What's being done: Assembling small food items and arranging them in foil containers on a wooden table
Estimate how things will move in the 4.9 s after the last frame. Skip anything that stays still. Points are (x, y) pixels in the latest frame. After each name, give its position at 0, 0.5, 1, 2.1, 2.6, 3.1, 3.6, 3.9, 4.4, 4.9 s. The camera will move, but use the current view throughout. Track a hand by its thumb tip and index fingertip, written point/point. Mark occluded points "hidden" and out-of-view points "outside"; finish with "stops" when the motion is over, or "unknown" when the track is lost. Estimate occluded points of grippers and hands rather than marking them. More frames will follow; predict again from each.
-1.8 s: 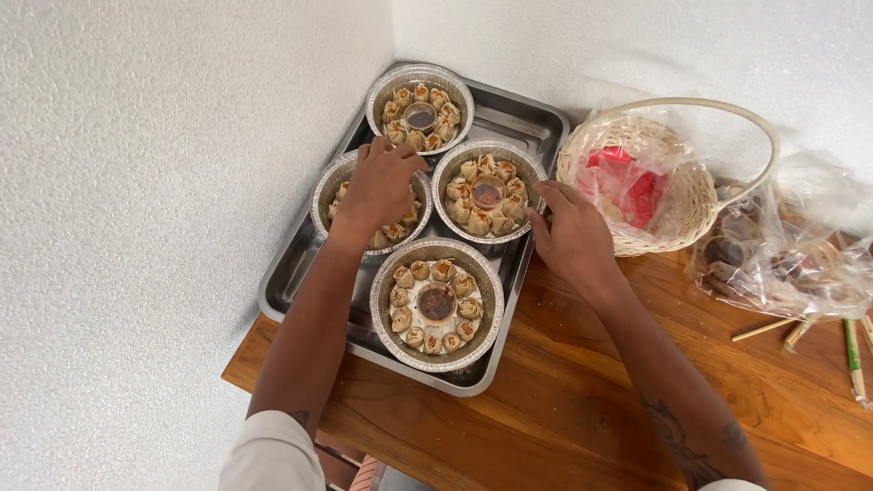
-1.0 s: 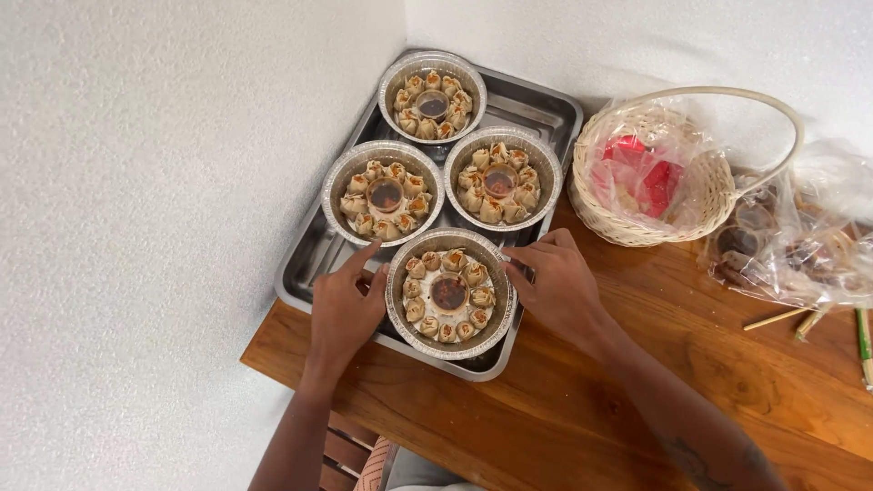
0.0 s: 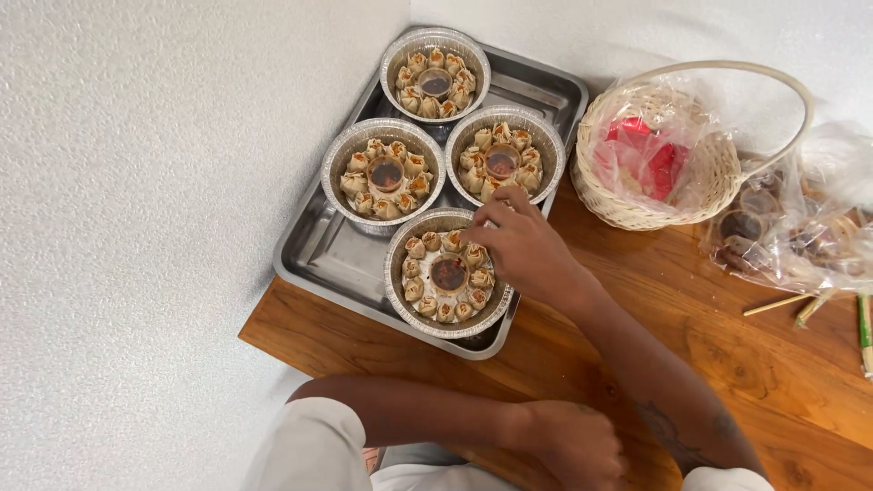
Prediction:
left hand: (607, 484)/(592, 476) (628, 468)/(592, 452) (617, 467)/(597, 454) (614, 461)/(591, 449) (612, 462)/(596, 449) (609, 457)/(590, 451) (599, 452)/(589, 453) (597, 449)/(588, 450) (592, 442)/(587, 449) (500, 109)/(500, 106)
right hand: (491, 243)/(462, 232) (507, 251)/(468, 238) (502, 265)/(473, 265) (488, 312)/(465, 319) (462, 314)/(440, 312) (451, 291)/(413, 288) (455, 280)/(412, 267) (445, 278)/(411, 249) (464, 275)/(420, 233) (537, 182)/(538, 177)

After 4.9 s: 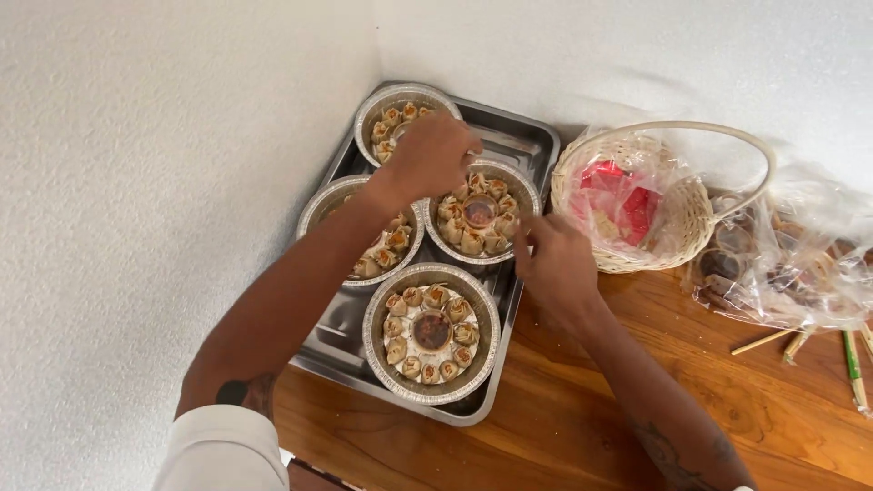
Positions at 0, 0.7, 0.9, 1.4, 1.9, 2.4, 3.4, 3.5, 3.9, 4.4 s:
left hand: (472, 161)/(472, 158) (479, 156)/(477, 157) (474, 159)/(473, 160) (476, 170)/(476, 165) (449, 238)/(441, 237) (439, 223)/(437, 225) (418, 221)/(414, 228) (417, 220)/(414, 229) (413, 217)/(413, 227) (407, 219)/(408, 230)
right hand: (512, 232)/(513, 226) (503, 259)/(507, 263) (509, 255)/(511, 260) (521, 242)/(500, 232) (509, 258)/(511, 255) (517, 231)/(515, 231) (512, 236)/(495, 252) (506, 228)/(491, 244) (520, 226)/(508, 235) (521, 212)/(510, 216)

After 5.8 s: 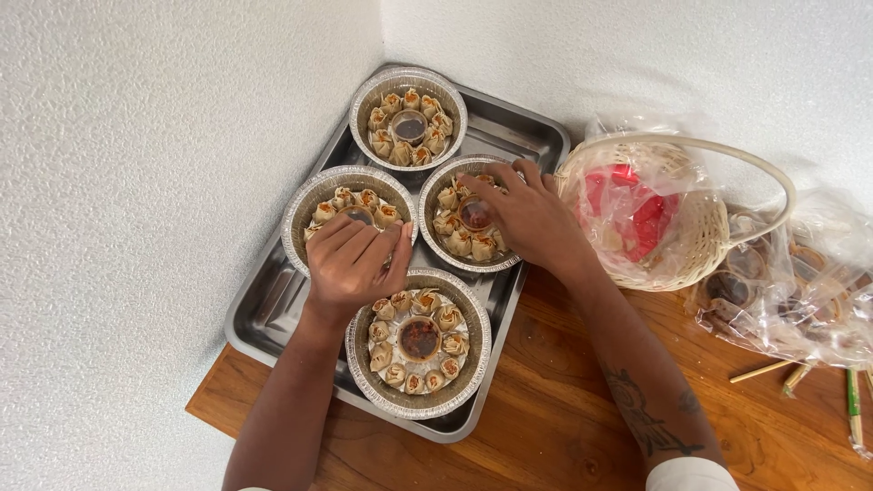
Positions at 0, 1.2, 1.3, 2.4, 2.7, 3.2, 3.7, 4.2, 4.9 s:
right hand: (483, 205)/(464, 182) (469, 218)/(466, 220) (470, 219)/(462, 222) (461, 245)/(482, 254) (463, 241)/(479, 253) (446, 129)/(419, 119) (433, 147)/(421, 147) (433, 141)/(430, 156) (454, 117)/(444, 116)

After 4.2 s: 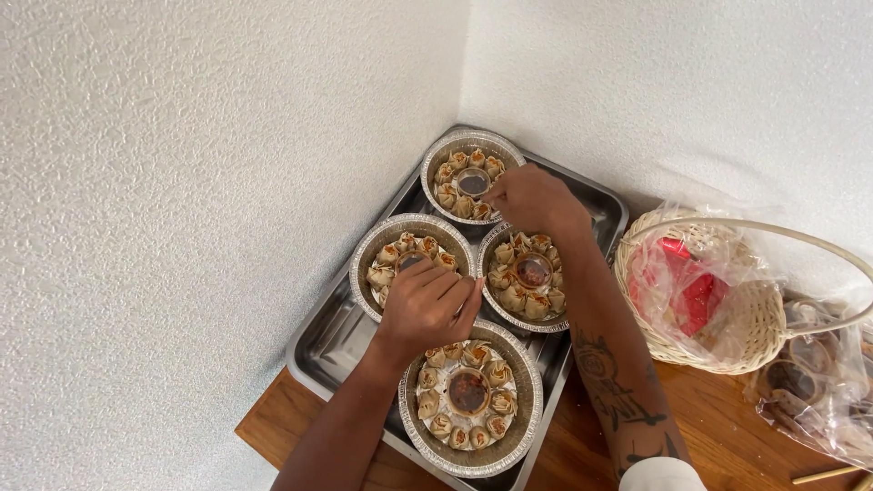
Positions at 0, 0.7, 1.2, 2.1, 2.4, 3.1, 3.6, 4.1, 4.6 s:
left hand: (477, 281)/(469, 293) (474, 282)/(468, 292) (477, 284)/(465, 296) (414, 248)/(417, 265) (396, 243)/(402, 256) (395, 239)/(401, 257) (403, 242)/(407, 260) (412, 244)/(414, 260) (500, 275)/(509, 231)
right hand: (495, 200)/(490, 212) (517, 179)/(507, 177) (514, 186)/(492, 157) (495, 188)/(470, 145) (483, 183)/(453, 134) (471, 191)/(439, 141) (474, 200)/(439, 156) (484, 216)/(450, 171) (549, 177)/(522, 150)

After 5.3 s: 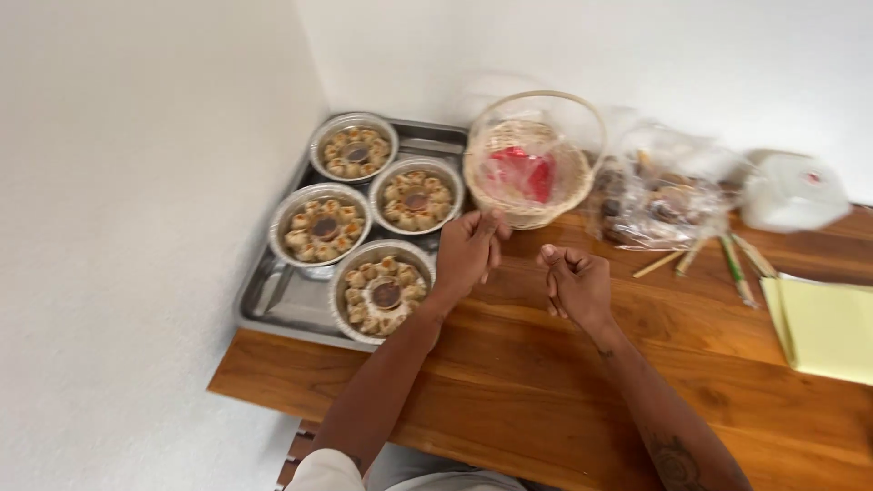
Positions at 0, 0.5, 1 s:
left hand: (497, 208)/(509, 236) (512, 279)/(519, 295) (506, 284)/(509, 302)
right hand: (546, 244)/(537, 259) (555, 272)/(539, 298) (534, 274)/(530, 300)

